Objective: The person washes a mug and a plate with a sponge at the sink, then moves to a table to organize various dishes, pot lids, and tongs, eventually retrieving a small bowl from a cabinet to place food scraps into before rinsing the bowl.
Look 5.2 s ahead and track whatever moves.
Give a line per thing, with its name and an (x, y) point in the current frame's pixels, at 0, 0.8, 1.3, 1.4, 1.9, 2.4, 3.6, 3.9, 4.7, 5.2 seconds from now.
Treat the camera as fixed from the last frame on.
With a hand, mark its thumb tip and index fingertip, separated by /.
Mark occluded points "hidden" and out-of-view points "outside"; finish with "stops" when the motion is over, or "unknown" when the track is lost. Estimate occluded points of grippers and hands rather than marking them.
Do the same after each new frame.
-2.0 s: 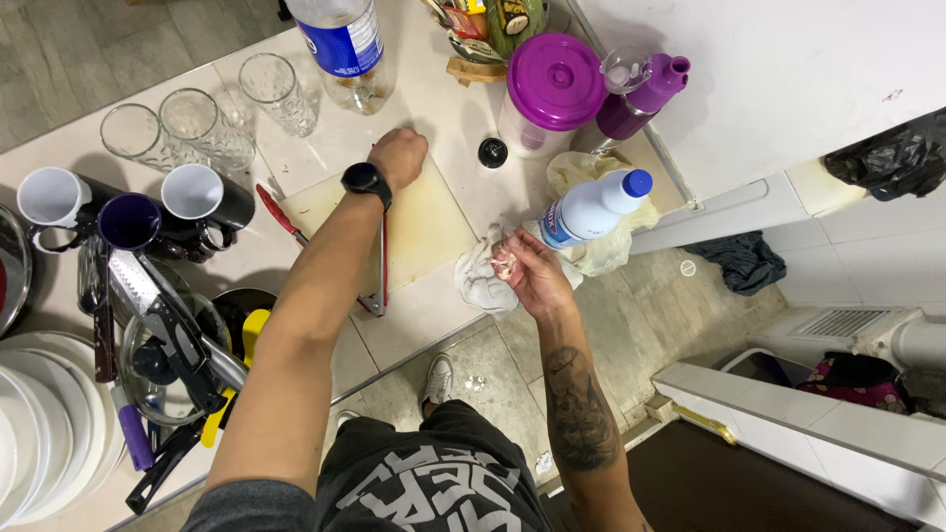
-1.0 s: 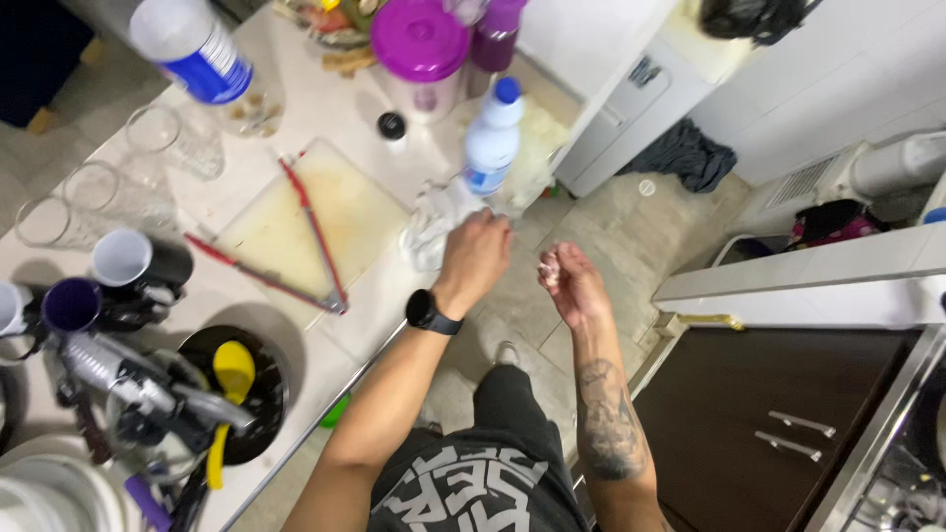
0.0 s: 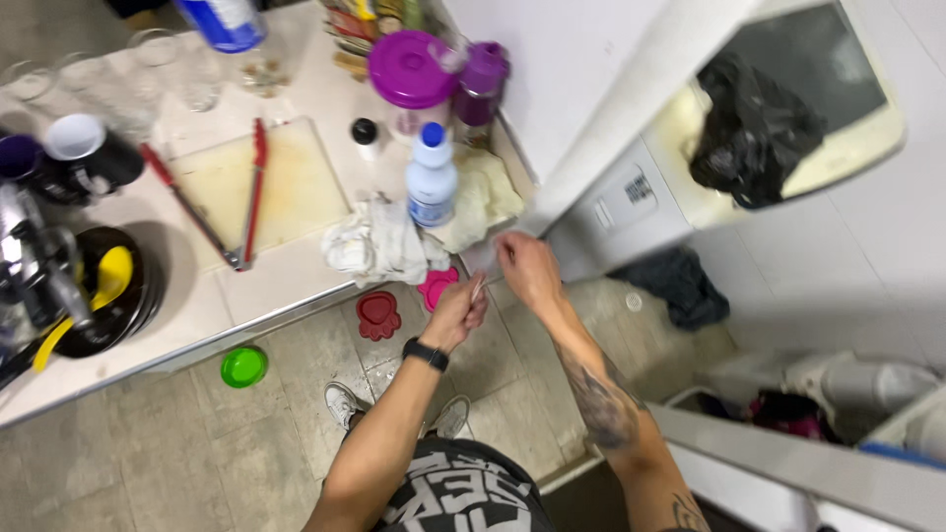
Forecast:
pale yellow plastic bag: (480, 195) (533, 178) (484, 199) (453, 194) stops
left hand: (484, 270)/(480, 296) (386, 281)/(387, 310) (331, 322)/(325, 343) (312, 321)/(303, 350) (268, 323)/(257, 344) (256, 259)/(242, 289) (276, 205)/(261, 233) (268, 209)/(250, 236) (276, 226)/(275, 242) (249, 212)/(252, 238)
right hand: (497, 248)/(497, 243) (584, 136)/(596, 129) (510, 176)/(524, 168) (469, 199)/(472, 193) (260, 275)/(259, 268) (274, 17)/(284, 43) (337, 63)/(358, 37) (358, 20)/(363, 12) (351, 42)/(358, 29) (279, 7)/(296, 19)

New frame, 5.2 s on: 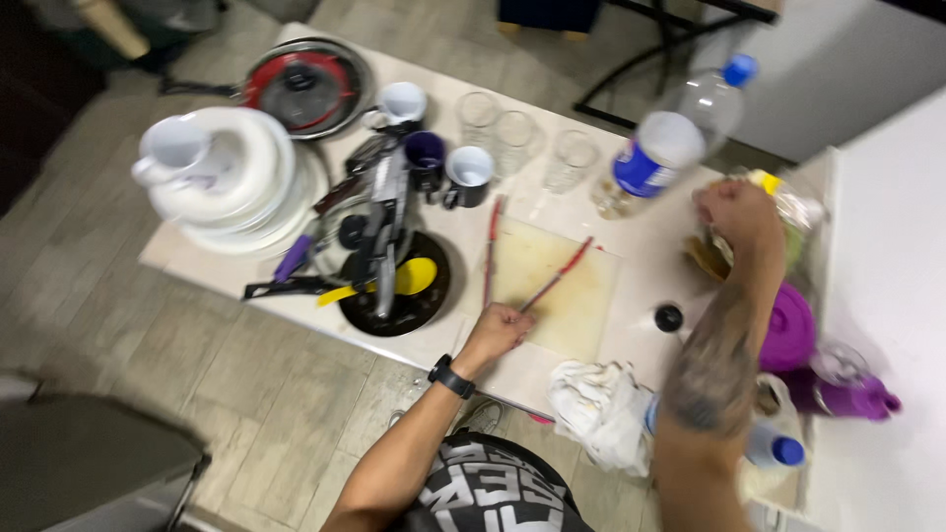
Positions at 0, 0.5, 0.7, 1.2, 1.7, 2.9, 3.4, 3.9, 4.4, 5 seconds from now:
left hand: (534, 316)/(521, 340) (434, 302)/(431, 320) (430, 277)/(422, 298) (666, 280)/(660, 283) (693, 466)/(663, 461) outside outside outside outside outside
right hand: (701, 200)/(706, 219) (491, 265)/(494, 256) (487, 291)/(491, 279) (565, 377)/(574, 361) (594, 485)/(607, 484) outside outside outside outside outside

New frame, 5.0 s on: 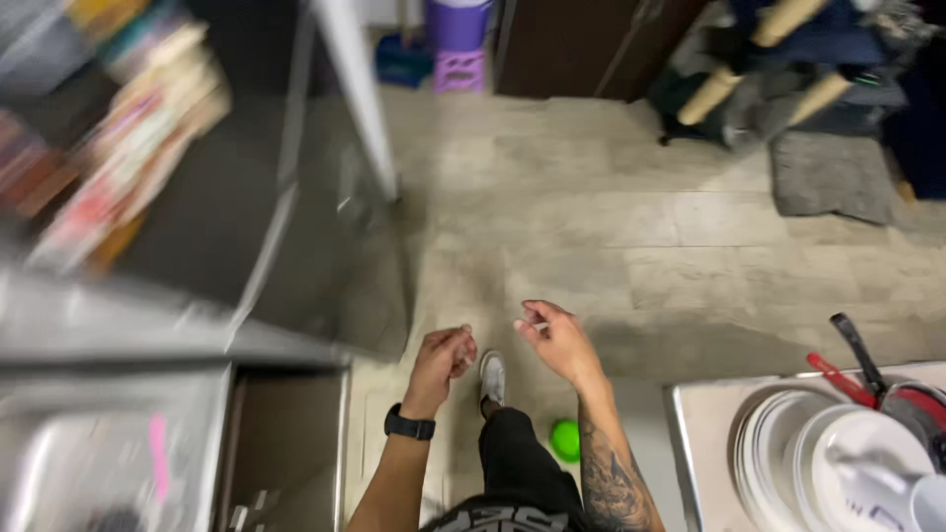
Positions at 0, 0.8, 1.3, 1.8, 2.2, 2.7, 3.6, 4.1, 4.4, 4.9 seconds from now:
left hand: (471, 326)/(475, 345) outside/(659, 7) outside outside outside outside outside outside outside outside
right hand: (519, 323)/(524, 307) outside outside outside outside outside outside outside outside outside

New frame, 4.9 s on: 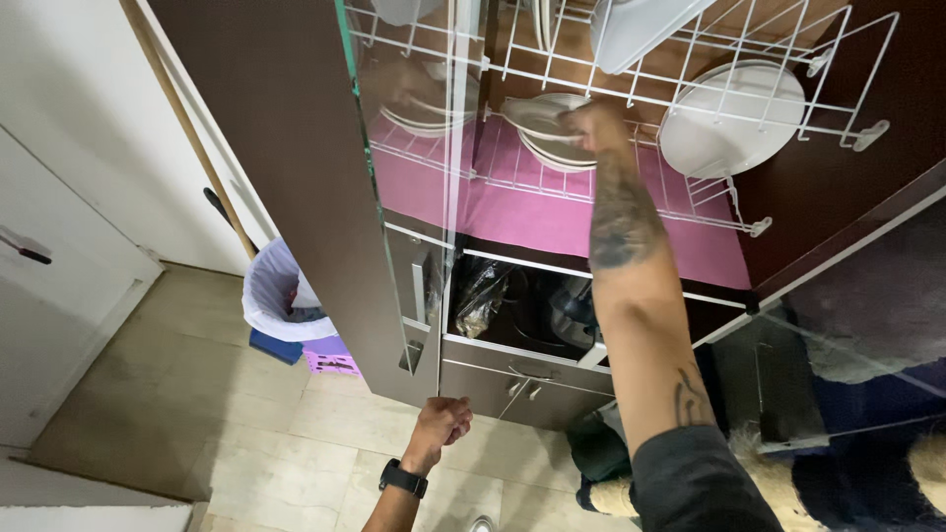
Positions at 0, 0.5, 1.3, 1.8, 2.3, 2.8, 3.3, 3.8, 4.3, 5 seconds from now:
small white bowl: (544, 115) (558, 226) outside outside hidden hidden hidden hidden hidden hidden
left hand: (470, 402)/(455, 414) (483, 406)/(490, 415) outside outside unknown
right hand: (552, 118)/(565, 126) (585, 216)/(597, 193) outside outside unknown

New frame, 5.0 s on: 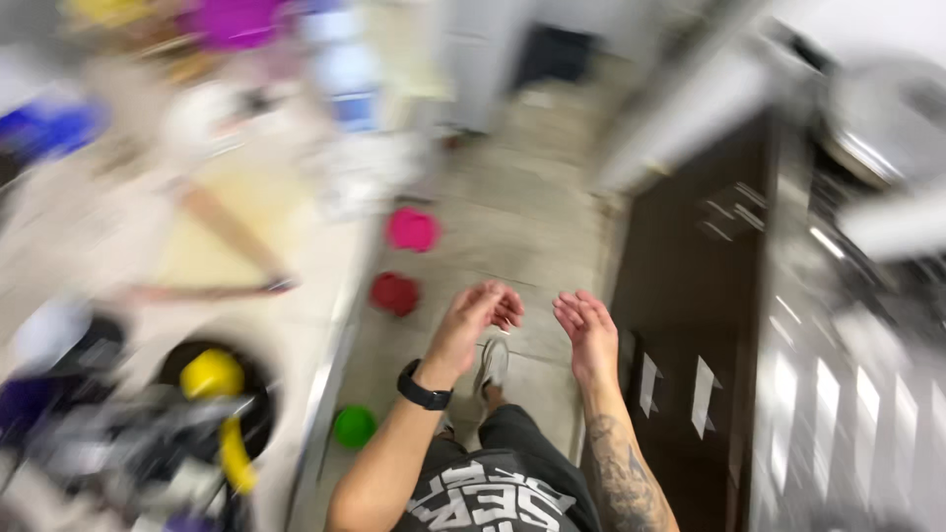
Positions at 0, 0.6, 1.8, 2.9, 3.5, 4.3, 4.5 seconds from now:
left hand: (501, 286)/(517, 298) outside outside outside outside outside outside
right hand: (581, 304)/(578, 295) outside outside outside outside outside outside

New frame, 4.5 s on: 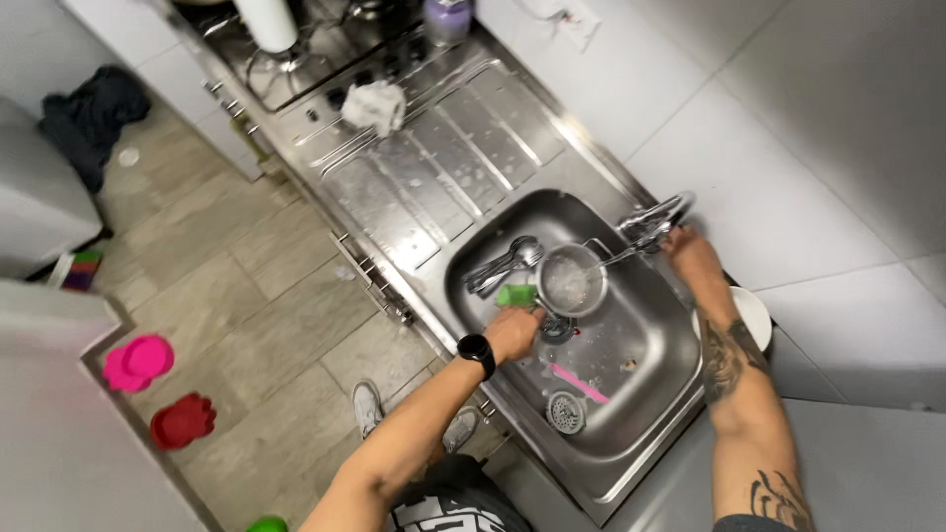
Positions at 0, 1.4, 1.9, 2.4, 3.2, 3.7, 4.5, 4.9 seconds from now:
right hand: (657, 245)/(669, 239) (342, 305)/(337, 281) (152, 349)/(140, 330) (46, 364)/(33, 363) outside outside outside outside

